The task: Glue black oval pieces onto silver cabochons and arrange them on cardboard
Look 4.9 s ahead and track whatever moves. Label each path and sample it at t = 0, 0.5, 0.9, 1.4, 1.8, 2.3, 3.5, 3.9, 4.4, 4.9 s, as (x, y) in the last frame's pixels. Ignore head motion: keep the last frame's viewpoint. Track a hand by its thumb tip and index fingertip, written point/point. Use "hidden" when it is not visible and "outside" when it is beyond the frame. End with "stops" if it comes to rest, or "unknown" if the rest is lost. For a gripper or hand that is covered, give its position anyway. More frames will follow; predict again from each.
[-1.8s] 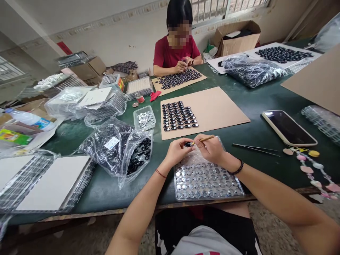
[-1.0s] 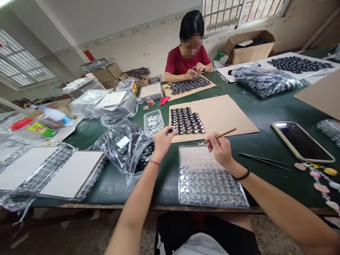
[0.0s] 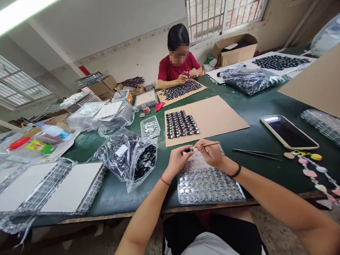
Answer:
wooden applicator stick with yellow tip: (207, 145) (204, 146) (204, 148) (203, 149) (205, 133) (199, 138) (187, 128) (188, 152) (208, 141) (218, 135)
black oval piece: hidden hidden hidden hidden hidden hidden (169, 152) (172, 150) (181, 151) (183, 151)
silver cabochon: hidden hidden hidden hidden hidden hidden hidden (182, 163) (188, 148) (195, 142)
left hand: (193, 152)/(192, 147) (194, 152)/(193, 146) (194, 151)/(193, 147) (193, 151)/(194, 147) (190, 148)/(192, 147) (190, 147)/(188, 146) (171, 149)/(168, 144) (175, 142)/(172, 141) (193, 150)/(195, 147) (157, 125)/(151, 120)
right hand: (198, 146)/(195, 149) (196, 148)/(194, 150) (195, 149)/(194, 152) (194, 149)/(192, 153) (198, 137)/(197, 146) (190, 149)/(188, 146) (180, 125)/(179, 136) (180, 156)/(184, 162) (197, 143)/(193, 147) (207, 133)/(201, 139)

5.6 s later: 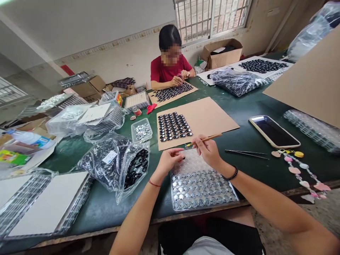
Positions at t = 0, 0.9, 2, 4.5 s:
wooden applicator stick with yellow tip: (206, 139) (200, 152) (195, 137) (200, 140)
black oval piece: (178, 154) (182, 155) (184, 154) (182, 148)
silver cabochon: (188, 145) (184, 155) (185, 154) (182, 147)
right hand: (197, 138)/(192, 144) (190, 153)/(188, 156) (191, 141)/(192, 148) (188, 147)/(188, 146)

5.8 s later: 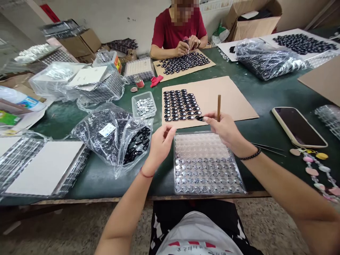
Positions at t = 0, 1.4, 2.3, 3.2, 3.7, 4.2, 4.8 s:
wooden applicator stick with yellow tip: (219, 111) (223, 129) (212, 130) (219, 133) (228, 128) (216, 140) (214, 142)
black oval piece: hidden (158, 138) (179, 142) (187, 147) (188, 145) (188, 143) (189, 142)
silver cabochon: hidden hidden (191, 139) (194, 139) (198, 136) (195, 141) (193, 143)
left hand: (173, 129)/(175, 133) (158, 139)/(158, 133) (187, 137)/(184, 141) (195, 141)/(195, 138) (162, 106)/(162, 106) (198, 147)/(195, 142) (198, 145)/(197, 140)
right hand: (203, 117)/(202, 117) (211, 130)/(210, 139) (198, 133)/(197, 139) (203, 134)/(201, 139) (211, 128)/(207, 135) (201, 140)/(198, 143) (199, 141)/(197, 144)

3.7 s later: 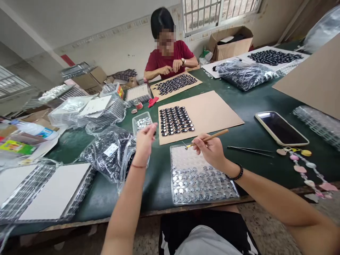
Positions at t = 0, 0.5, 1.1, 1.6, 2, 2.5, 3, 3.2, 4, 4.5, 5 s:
wooden applicator stick with yellow tip: (209, 138) (202, 149) (201, 152) (201, 155) (200, 137) (203, 149) (203, 151) (202, 152) (203, 155) (201, 161) (200, 162)
black oval piece: (182, 156) (182, 154) (182, 154) (181, 154) (180, 151) stops
silver cabochon: (186, 147) (185, 152) (185, 154) (182, 154) (182, 151) (182, 150) (183, 150) (182, 150) hidden hidden hidden
left hand: (156, 126)/(157, 125) (190, 158)/(188, 153) (190, 156)/(190, 151) (189, 155)/(189, 152) (188, 153)/(188, 149) (188, 152)/(188, 147) (188, 152)/(187, 148) (187, 152)/(187, 147) (185, 150)/(188, 146) stops
right hand: (195, 140)/(194, 146) (189, 151)/(189, 154) (188, 152)/(188, 155) (188, 156)/(188, 159) (195, 134)/(194, 146) (190, 150)/(189, 154) (189, 151)/(188, 154) (189, 152)/(187, 155) (189, 154)/(187, 155) (188, 157)/(187, 158) (188, 158)/(186, 159)

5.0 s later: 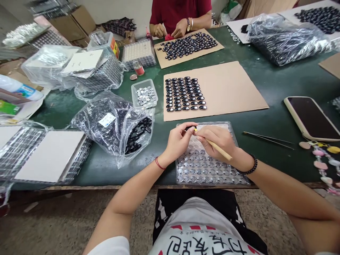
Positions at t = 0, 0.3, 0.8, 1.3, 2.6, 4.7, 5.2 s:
wooden applicator stick with yellow tip: (214, 145) (219, 122) (206, 116) (201, 120) (206, 78) (218, 127) (186, 133)
black oval piece: hidden hidden hidden hidden (174, 130) (171, 117) (177, 124)
left hand: (195, 128)/(198, 125) (192, 126)/(194, 126) (199, 130)/(200, 124) (201, 133)/(201, 123) (179, 124)/(176, 121) (173, 115)/(174, 115) (175, 116)/(172, 125)
right hand: (199, 139)/(197, 140) (209, 125)/(205, 135) (200, 124)/(203, 126) (198, 127)/(197, 132) (197, 89)/(199, 89) (204, 131)/(189, 143) (177, 138)/(182, 144)

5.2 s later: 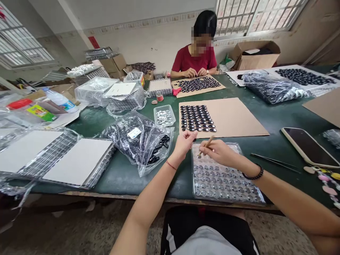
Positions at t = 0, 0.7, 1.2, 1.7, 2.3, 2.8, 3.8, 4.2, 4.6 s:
wooden applicator stick with yellow tip: (207, 146) (228, 141) (239, 136) (245, 129) (233, 140) (231, 144) (220, 137) (230, 125) (225, 126)
black oval piece: (197, 140) (205, 149) (207, 147) (207, 146) (207, 145) (208, 147) (212, 144) (219, 131) (220, 129)
silver cabochon: (199, 157) (214, 144) (217, 140) (222, 135) (217, 144) (213, 146) (217, 134) (219, 130) (220, 129)
left hand: (198, 132)/(194, 139) (209, 142)/(206, 149) (213, 143)/(211, 140) (180, 114)/(175, 111) (216, 150)/(212, 145) (216, 150)/(214, 145) (212, 143)/(213, 141) (210, 144)/(210, 140) (208, 143)/(208, 138)
right hand: (200, 149)/(202, 156) (219, 140)/(217, 146) (230, 134)/(225, 138) (239, 126)/(232, 132) (225, 139)/(220, 144) (222, 143)/(218, 148) (212, 143)/(213, 142) (221, 133)/(220, 131) (224, 128)/(222, 129)

